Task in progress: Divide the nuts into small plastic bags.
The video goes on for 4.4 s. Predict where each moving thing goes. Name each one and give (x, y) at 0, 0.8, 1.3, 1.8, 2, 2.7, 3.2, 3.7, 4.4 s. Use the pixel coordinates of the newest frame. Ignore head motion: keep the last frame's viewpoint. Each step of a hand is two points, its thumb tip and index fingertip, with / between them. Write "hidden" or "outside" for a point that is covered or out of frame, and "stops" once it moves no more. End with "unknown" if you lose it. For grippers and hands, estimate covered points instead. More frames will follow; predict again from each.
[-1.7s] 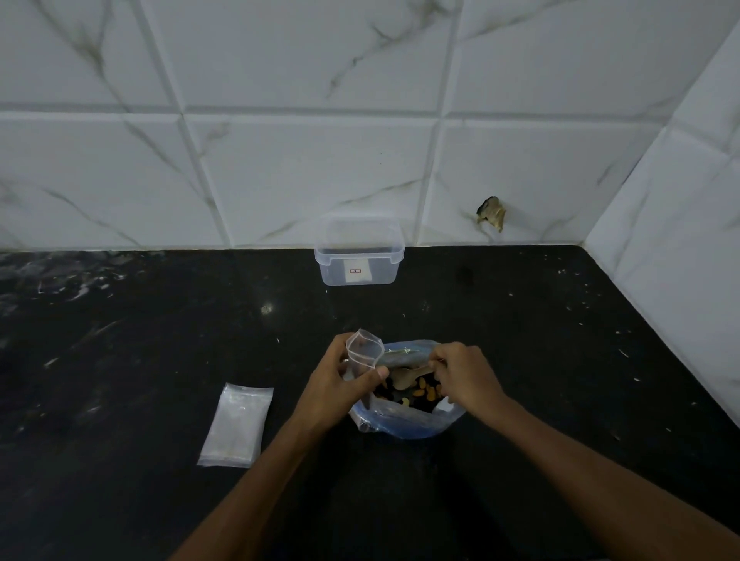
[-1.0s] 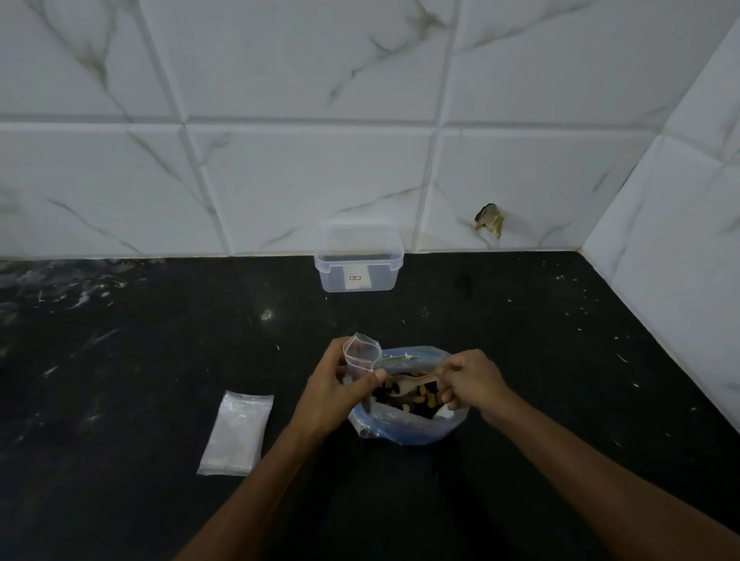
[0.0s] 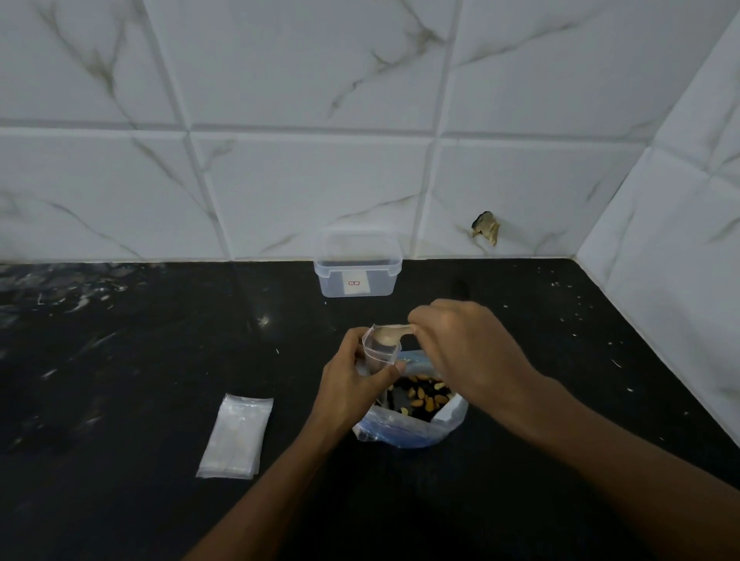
small wooden spoon: (401, 331) (403, 392) (430, 371) (430, 326) (410, 339) (432, 382) (406, 393) (440, 338) (417, 322)
small clear zip bag: (380, 352) (367, 360) (367, 352) (393, 353) (389, 352) (366, 357) (365, 357) (376, 355) (383, 353)
right hand: (410, 331)/(410, 334) (417, 381)/(410, 387) (460, 361)/(450, 365) (450, 311)/(440, 315) (418, 342)/(414, 340) (447, 370)/(442, 377) (424, 384)/(416, 388) (475, 332)/(463, 336) (431, 330)/(427, 331)

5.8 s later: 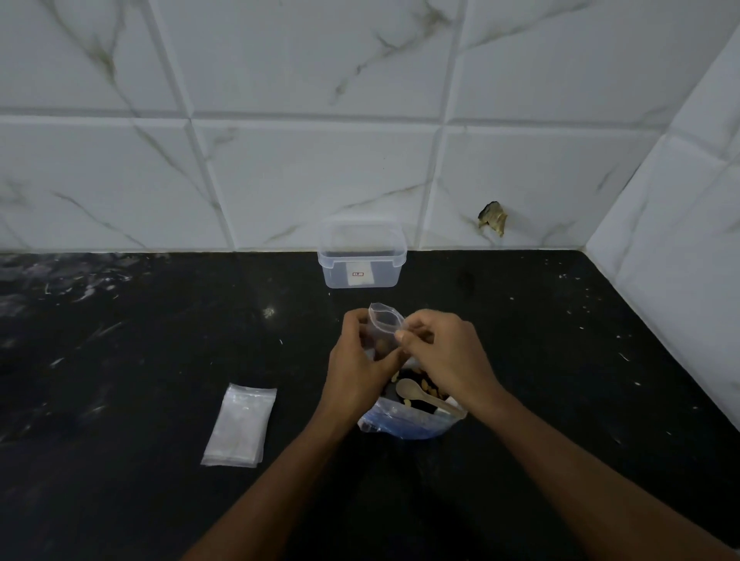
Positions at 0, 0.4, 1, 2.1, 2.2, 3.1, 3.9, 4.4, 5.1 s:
left hand: (407, 349)/(385, 316) (376, 316)/(383, 318) (386, 313)/(391, 313) (374, 303)/(376, 297) (382, 306)/(385, 300) (385, 298)/(388, 299) (377, 300)/(379, 298) (379, 301)/(383, 293) (379, 306)/(384, 306)
right hand: (399, 331)/(396, 331) (408, 319)/(402, 322) (400, 316)/(395, 317) (414, 305)/(411, 306) (411, 306)/(409, 307) (413, 302)/(411, 301) (415, 299)/(411, 301) (405, 302)/(401, 306) (391, 312)/(389, 316)

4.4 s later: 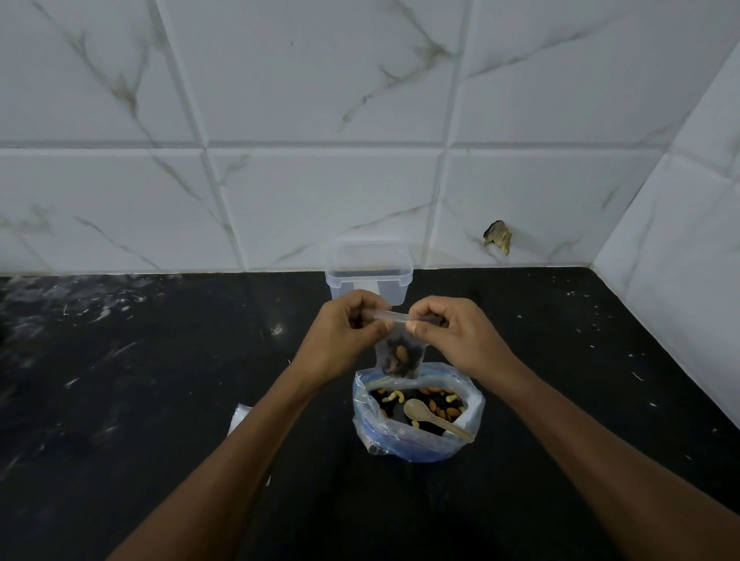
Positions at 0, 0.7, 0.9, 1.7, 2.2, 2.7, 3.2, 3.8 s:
small clear zip bag: (399, 344) (391, 351) (382, 353) (313, 339) (295, 336) (297, 347) stops
small clear zip bag: hidden hidden hidden hidden hidden hidden (250, 445) (241, 429)
left hand: (385, 322)/(389, 314) (385, 327)/(390, 327) (373, 325)/(379, 328) (293, 349)/(301, 346) (274, 346)/(282, 338) (271, 356)/(279, 349) (232, 406)/(247, 395) (242, 395)/(246, 414)
right hand: (411, 323)/(406, 327) (397, 333)/(395, 337) (391, 335)/(388, 334) (324, 361)/(323, 346) (300, 349)/(301, 350) (298, 356)/(304, 363) (273, 411)/(281, 404) (263, 410)/(260, 408)

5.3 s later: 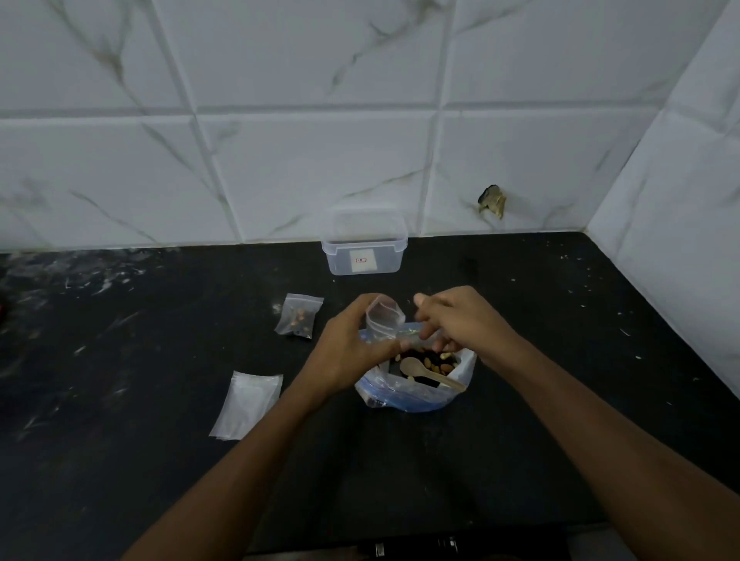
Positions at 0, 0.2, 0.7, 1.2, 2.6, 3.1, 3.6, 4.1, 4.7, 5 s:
small wooden spoon: (429, 374) (428, 373) (445, 348) (422, 376) (405, 308) (444, 344) (408, 366) (427, 342) (420, 304) (410, 298)
small clear zip bag: (384, 323) (364, 332) (372, 360) (377, 360) (394, 318) (355, 329) (369, 340) (360, 326) (394, 322) (391, 320)
left hand: (412, 342)/(399, 302) (390, 352)/(380, 309) (392, 377)/(388, 327) (396, 378)/(389, 331) (418, 332)/(400, 295) (382, 341)/(365, 308) (395, 356)/(382, 314) (385, 341)/(368, 301) (418, 333)/(399, 297) (414, 332)/(396, 298)
right hand: (418, 298)/(416, 318) (439, 367)/(446, 367) (450, 350)/(447, 338) (437, 367)/(433, 373) (426, 347)/(424, 329) (457, 329)/(455, 337) (420, 356)/(418, 366) (450, 337)/(443, 342) (431, 290)/(426, 296) (422, 320)/(421, 309)

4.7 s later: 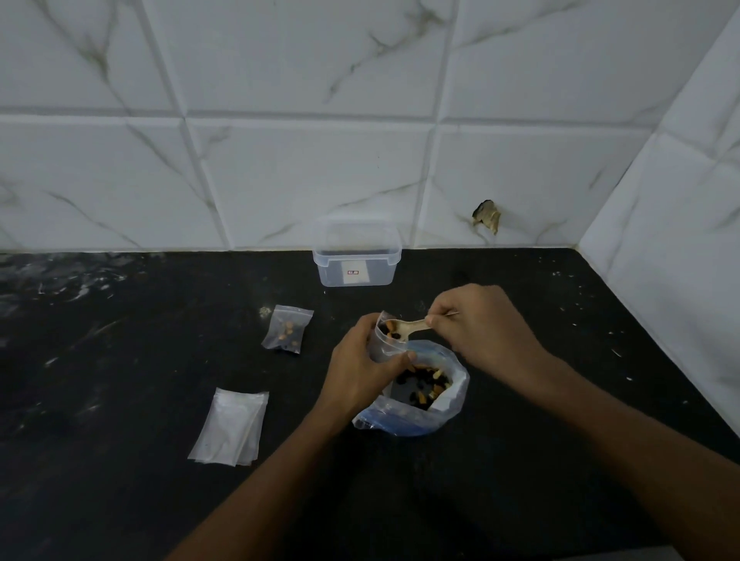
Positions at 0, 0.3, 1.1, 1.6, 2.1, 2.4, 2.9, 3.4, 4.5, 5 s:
small wooden spoon: (415, 326) (405, 320) (406, 373) (411, 372) (430, 314) (405, 330) (440, 335) (400, 386) (419, 322) (433, 304)
small clear zip bag: (387, 342) (384, 340) (355, 352) (351, 348) (373, 343) (384, 344) (356, 343) (360, 355) (383, 342) (369, 343)
left hand: (411, 355)/(393, 316) (408, 354)/(390, 317) (382, 360)/(367, 331) (382, 358)/(362, 325) (398, 356)/(380, 317) (407, 356)/(391, 321) (382, 351)/(367, 323) (386, 365)/(374, 335) (405, 355)/(389, 317) (394, 353)/(379, 321)
right hand: (427, 313)/(421, 318) (417, 344)/(417, 333) (423, 367)/(421, 375) (434, 369)/(429, 372) (459, 309)/(452, 313) (415, 326)/(413, 328) (454, 324)/(450, 328) (415, 376)/(411, 385) (437, 309)/(431, 315) (446, 300)/(440, 299)

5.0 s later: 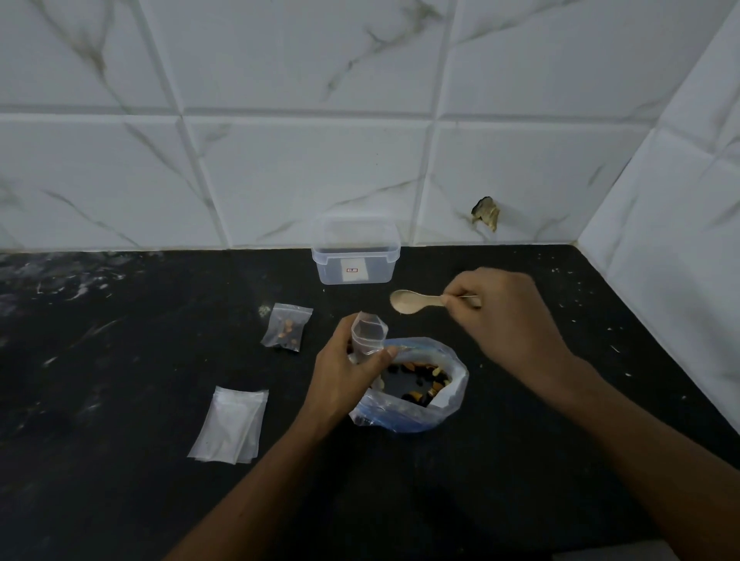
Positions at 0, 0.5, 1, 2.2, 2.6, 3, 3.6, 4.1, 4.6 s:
small wooden spoon: (431, 301) (408, 376) (404, 373) (411, 317) (435, 355) (420, 390) stops
small clear zip bag: (368, 340) (353, 355) (350, 351) (377, 338) (376, 344) (369, 348) (393, 342) stops
left hand: (393, 350)/(378, 319) (379, 364)/(369, 335) (378, 360)/(365, 331) (403, 347)/(383, 313) (398, 355)/(370, 314) (401, 355)/(373, 326) (383, 333)/(387, 321) (382, 322)/(388, 320) (388, 318)/(394, 315)
right hand: (444, 297)/(438, 296) (425, 368)/(427, 376) (426, 371)/(420, 375) (424, 311)/(419, 312) (458, 342)/(451, 348) (429, 377)/(430, 374) (405, 327)/(399, 328) (401, 324)/(395, 325) (402, 318)/(396, 321)

